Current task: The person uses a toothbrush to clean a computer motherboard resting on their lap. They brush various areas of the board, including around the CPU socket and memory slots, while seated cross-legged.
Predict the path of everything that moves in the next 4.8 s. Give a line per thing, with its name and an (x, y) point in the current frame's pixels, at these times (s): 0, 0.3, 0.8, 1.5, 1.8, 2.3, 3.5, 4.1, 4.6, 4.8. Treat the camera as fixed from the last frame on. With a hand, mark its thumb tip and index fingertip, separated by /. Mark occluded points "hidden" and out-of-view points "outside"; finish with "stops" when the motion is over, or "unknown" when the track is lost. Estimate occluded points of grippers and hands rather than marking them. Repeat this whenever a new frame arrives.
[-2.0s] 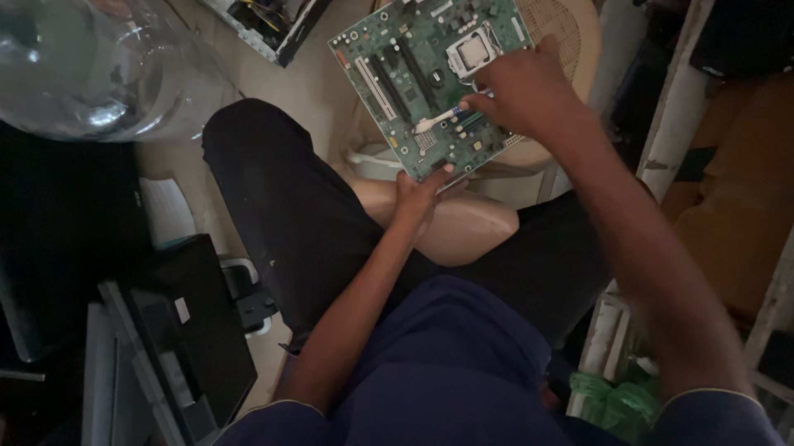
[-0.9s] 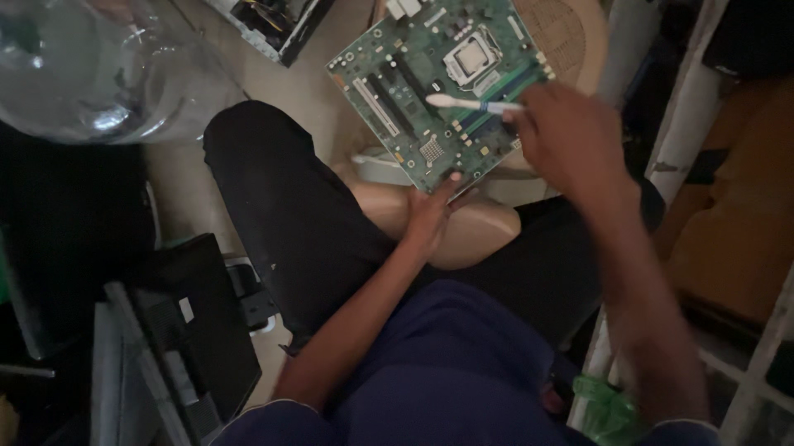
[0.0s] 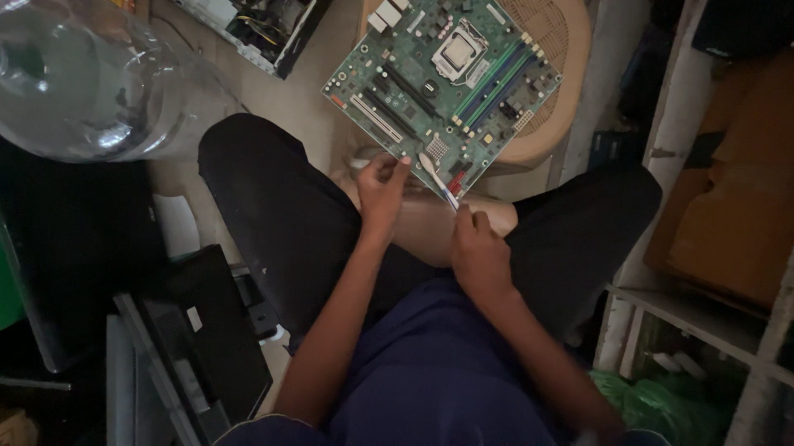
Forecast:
green computer motherboard: (442, 87) (439, 86) (440, 86) (439, 84) (434, 83) (437, 83) (418, 86) stops
white and blue toothbrush: (445, 191) (434, 179) (441, 185) (455, 194) (472, 201) (450, 198) (488, 182) (465, 191) (463, 175) (467, 178)
left hand: (405, 161)/(407, 160) (405, 160)/(405, 162) (408, 161)/(407, 166) (408, 161)/(408, 164) (404, 159)/(406, 163) (409, 159)/(409, 162) (427, 175)/(422, 173) (429, 175)/(424, 169) (445, 175)/(442, 166) (452, 174)/(447, 165)
right hand: (457, 225)/(462, 208) (448, 215)/(452, 194) (456, 221)/(459, 204) (467, 225)/(470, 211) (480, 230)/(483, 220) (454, 227)/(460, 222) (496, 210)/(496, 204) (485, 207)/(485, 203) (466, 203)/(468, 205) (471, 199)/(464, 210)

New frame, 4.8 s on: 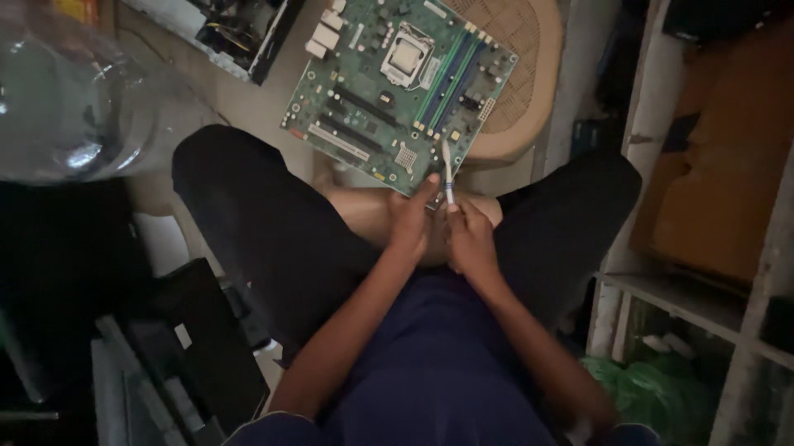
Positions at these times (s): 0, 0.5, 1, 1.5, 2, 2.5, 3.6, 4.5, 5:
white and blue toothbrush: (449, 182) (456, 177) (458, 158) (453, 160) (456, 167) (448, 188) (455, 158) (488, 129) (467, 154)
right hand: (454, 203)/(448, 214) (455, 183)/(445, 197) (455, 163)/(445, 176) (452, 167)/(442, 176) (453, 177)/(443, 191) (447, 193)/(440, 205) (453, 167)/(446, 182) (498, 142)/(503, 149) (482, 163)/(483, 167)

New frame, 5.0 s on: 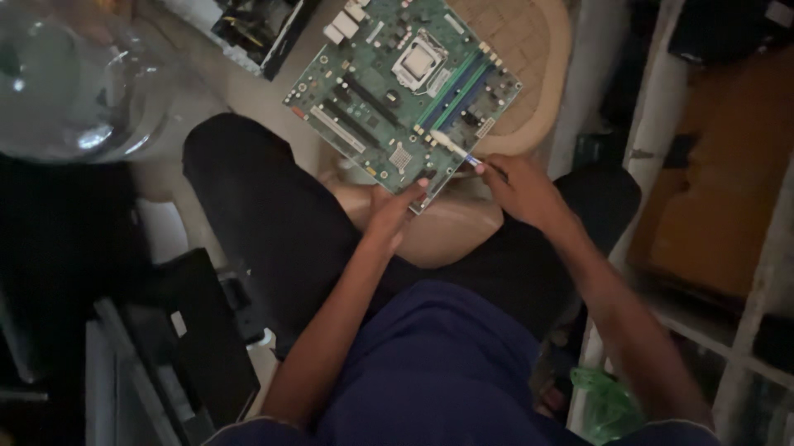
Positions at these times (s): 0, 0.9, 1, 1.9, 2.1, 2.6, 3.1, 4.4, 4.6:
white and blue toothbrush: (469, 157) (489, 102) (458, 144) (436, 162) (455, 175) (466, 186) (489, 182) (467, 196) (476, 183)
right hand: (483, 167)/(484, 171) (500, 120)/(504, 120) (483, 156)/(488, 157) (450, 178)/(460, 182) (463, 192)/(473, 196) (477, 201)/(487, 206) (489, 207)/(497, 212) (464, 208)/(454, 223) (484, 195)/(477, 208)

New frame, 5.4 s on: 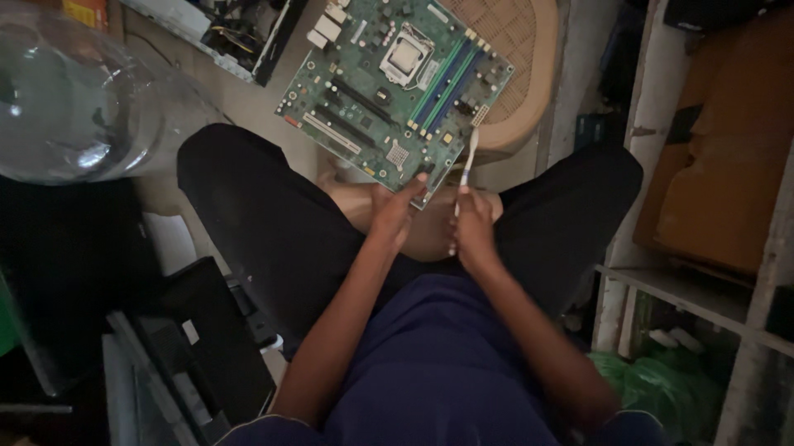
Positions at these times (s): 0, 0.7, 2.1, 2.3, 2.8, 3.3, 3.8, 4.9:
green computer motherboard: (396, 89) (397, 87) (396, 92) (396, 90) (395, 90) (397, 92) (413, 97) (410, 95)
white and blue toothbrush: (465, 180) (484, 145) (473, 183) (473, 190) (470, 191) (468, 171) (509, 176) (499, 119)
left hand: (424, 181)/(416, 169) (424, 181)/(415, 167) (422, 182)/(414, 167) (423, 179)/(413, 166) (423, 180)/(415, 167) (435, 184)/(426, 171) (455, 201)/(446, 178) (455, 192)/(447, 114)
right hand: (465, 197)/(455, 213) (482, 154)/(469, 172) (469, 200)/(458, 219) (473, 198)/(465, 216) (483, 208)/(476, 212) (471, 195)/(463, 199) (511, 196)/(515, 176) (505, 160)/(508, 133)

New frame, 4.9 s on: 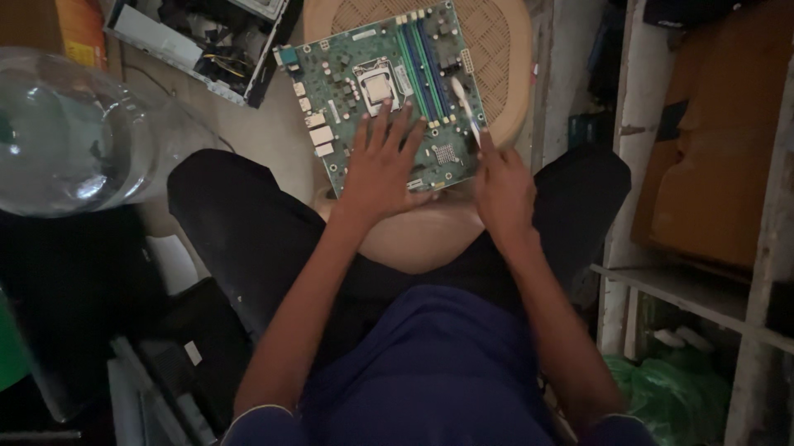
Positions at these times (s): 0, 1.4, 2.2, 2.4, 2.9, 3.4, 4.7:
white and blue toothbrush: (473, 120) (469, 121) (473, 123) (466, 109) (468, 109) (473, 104) (464, 106)
left hand: (435, 194)/(420, 118) (415, 198)/(417, 121) (416, 196)/(417, 120) (418, 195)/(418, 121) (420, 193)/(417, 120) stops
right hand: (482, 160)/(483, 133) (487, 159)/(479, 131) (491, 167)/(484, 132) (486, 159)/(481, 121) (489, 151)/(479, 117) (491, 145)/(486, 115) (468, 153)/(473, 125)

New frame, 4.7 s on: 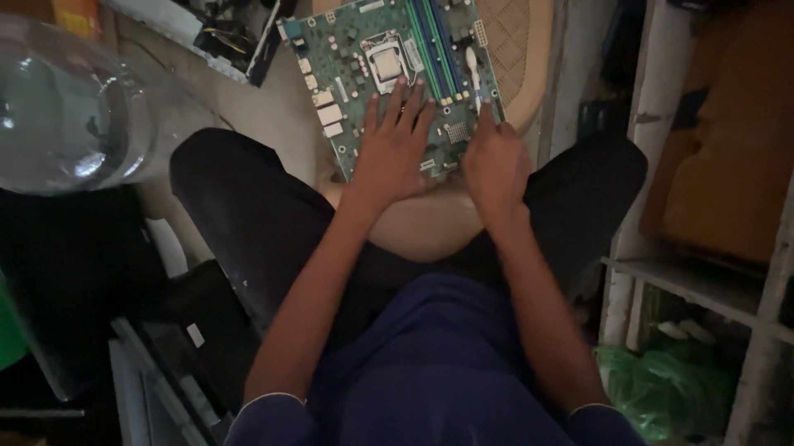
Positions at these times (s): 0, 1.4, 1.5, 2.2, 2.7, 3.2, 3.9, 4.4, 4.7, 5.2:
white and blue toothbrush: (478, 92) (479, 94) (486, 92) (489, 93) (484, 106) (508, 123) (499, 96) (495, 104) (492, 92) (499, 89)
right hand: (481, 141)/(487, 111) (486, 116)/(488, 92) (491, 115)/(491, 92) (493, 124)/(495, 98) (488, 132)/(488, 109) (522, 144)/(517, 122) (517, 131)/(514, 101) (529, 124)/(515, 102) (531, 114)/(514, 88) (542, 93)/(516, 78)

